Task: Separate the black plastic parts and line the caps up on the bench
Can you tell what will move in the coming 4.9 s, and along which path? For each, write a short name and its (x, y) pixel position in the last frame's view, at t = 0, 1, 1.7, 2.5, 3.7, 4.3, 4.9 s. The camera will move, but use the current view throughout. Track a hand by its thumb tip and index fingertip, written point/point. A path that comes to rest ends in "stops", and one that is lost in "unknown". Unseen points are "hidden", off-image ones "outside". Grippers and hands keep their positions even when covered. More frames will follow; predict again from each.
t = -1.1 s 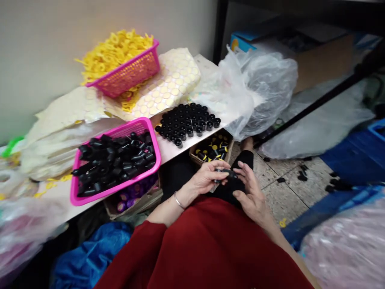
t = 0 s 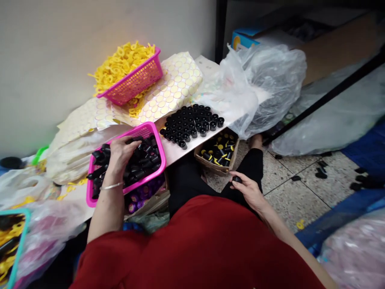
black plastic cap: (237, 179) (223, 169) (217, 160) (198, 137) hidden hidden hidden
black plastic cap: hidden (207, 166) (209, 155) (190, 159) (219, 166) (208, 165) (205, 164)
left hand: (143, 142)/(141, 140) (208, 169)/(208, 162) (211, 158)/(209, 153) (188, 155)/(192, 152) (143, 147)/(145, 143) (145, 149)/(144, 145) (139, 143)/(143, 140)
right hand: (232, 181)/(229, 173) (215, 175)/(215, 163) (214, 164)/(212, 154) (196, 140)/(194, 137) (214, 171)/(219, 160) (205, 172)/(208, 162) (201, 170)/(203, 159)

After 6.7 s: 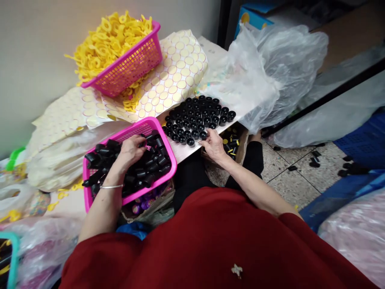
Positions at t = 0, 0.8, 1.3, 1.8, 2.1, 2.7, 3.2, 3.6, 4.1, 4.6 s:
black plastic cap: hidden hidden hidden (158, 152) (165, 155) (176, 152) (179, 149) (180, 148) (211, 139) (207, 133)
black plastic cylinder: hidden hidden hidden hidden hidden (161, 146) (168, 147) (172, 146) (140, 140) hidden
left hand: (146, 147)/(148, 142) (158, 154)/(163, 148) (166, 163)/(169, 152) (168, 162)/(166, 156) (168, 162)/(168, 155) (161, 143)/(163, 140) (167, 147)/(166, 143) (170, 145)/(168, 143) (142, 144)/(141, 142) (156, 151)/(157, 146)
right hand: (200, 141)/(203, 131) (197, 152)/(197, 148) (194, 156)/(193, 152) (166, 153)/(156, 147) (170, 156)/(156, 151) (179, 149)/(173, 148) (183, 146)/(172, 145) (172, 154)/(169, 136) (207, 141)/(208, 132) (207, 136)/(206, 129)

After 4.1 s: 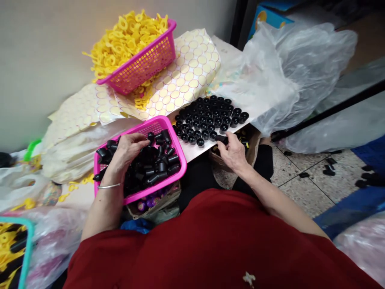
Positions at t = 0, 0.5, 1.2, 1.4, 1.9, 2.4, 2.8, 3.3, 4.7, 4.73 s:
black plastic cap: (221, 140) (218, 133) (217, 133) (217, 133) (217, 133) (217, 133) hidden hidden hidden hidden
black plastic cap: hidden hidden (177, 149) (177, 151) (202, 153) (215, 160) (244, 173) (257, 184) (229, 161) (229, 160)
black plastic cap: hidden hidden hidden hidden (172, 156) (196, 163) (226, 172) (238, 180) (220, 165) (219, 163)
left hand: (152, 141)/(151, 139) (165, 149)/(166, 144) (180, 155)/(176, 150) (180, 157)/(179, 150) (174, 161)/(178, 154) (207, 171)/(203, 158) (237, 182)/(235, 167) (249, 189)/(249, 179) (228, 165)/(228, 158) (228, 164)/(228, 157)
right hand: (217, 141)/(218, 132) (217, 136)/(216, 129) (188, 155)/(187, 140) (178, 156)/(171, 145) (196, 160)/(197, 149) (211, 166)/(206, 153) (243, 176)/(232, 163) (256, 187)/(249, 183) (227, 166)/(223, 155) (226, 164)/(223, 154)

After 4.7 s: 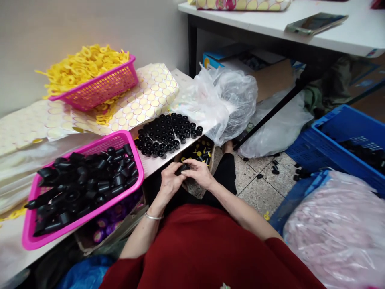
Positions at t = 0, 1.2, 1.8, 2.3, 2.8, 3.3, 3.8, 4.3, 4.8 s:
black plastic cap: hidden hidden hidden hidden (112, 156) (120, 157) hidden hidden hidden
left hand: (186, 171)/(186, 165) (180, 144)/(179, 136) (128, 162)/(130, 159) (128, 167)/(127, 162) (120, 148)/(116, 151) (118, 138)/(128, 153) (133, 150)/(130, 151) (134, 158)/(130, 155) (120, 150)/(120, 149)
right hand: (182, 171)/(181, 162) (180, 135)/(188, 125) (191, 146)/(195, 136) (183, 160)/(184, 155) (173, 158)/(173, 156) (122, 160)/(118, 152) (131, 173)/(131, 169) (141, 166)/(140, 168) (119, 164)/(121, 147)

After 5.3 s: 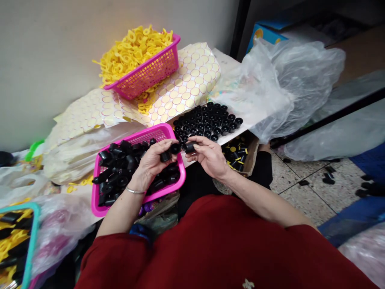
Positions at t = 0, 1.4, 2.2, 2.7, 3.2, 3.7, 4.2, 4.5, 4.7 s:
black plastic cap: (189, 148) (280, 167) (256, 170) (241, 131) (239, 128) stops
black plastic cylinder: (175, 149) (254, 168) hidden hidden hidden hidden hidden hidden hidden
black plastic cylinder: (165, 156) (240, 180) hidden hidden hidden hidden hidden hidden hidden
left hand: (174, 144)/(176, 142) (255, 165)/(248, 163) (257, 170)/(250, 172) (148, 153)/(146, 153) (136, 144)/(134, 144) (137, 160)/(136, 150) (138, 146)/(138, 141) (131, 145)/(129, 144) (136, 145)/(132, 143)
right hand: (192, 145)/(188, 139) (285, 171)/(275, 154) (249, 172)/(251, 163) (237, 133)/(237, 127) (232, 134)/(239, 122) (232, 143)/(235, 137) (229, 147)/(231, 144) (226, 150)/(228, 148) (226, 152)/(227, 151)

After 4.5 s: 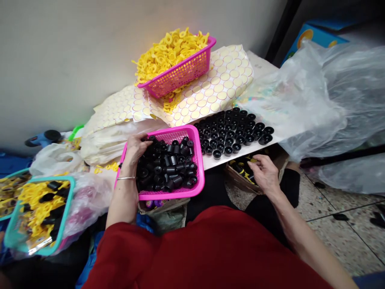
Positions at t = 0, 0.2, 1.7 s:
left hand: (153, 140)/(151, 138) (157, 140)/(154, 137) (267, 174)/(262, 171)
right hand: (248, 161)/(251, 159) (247, 163)/(249, 162) (275, 187)/(271, 170)

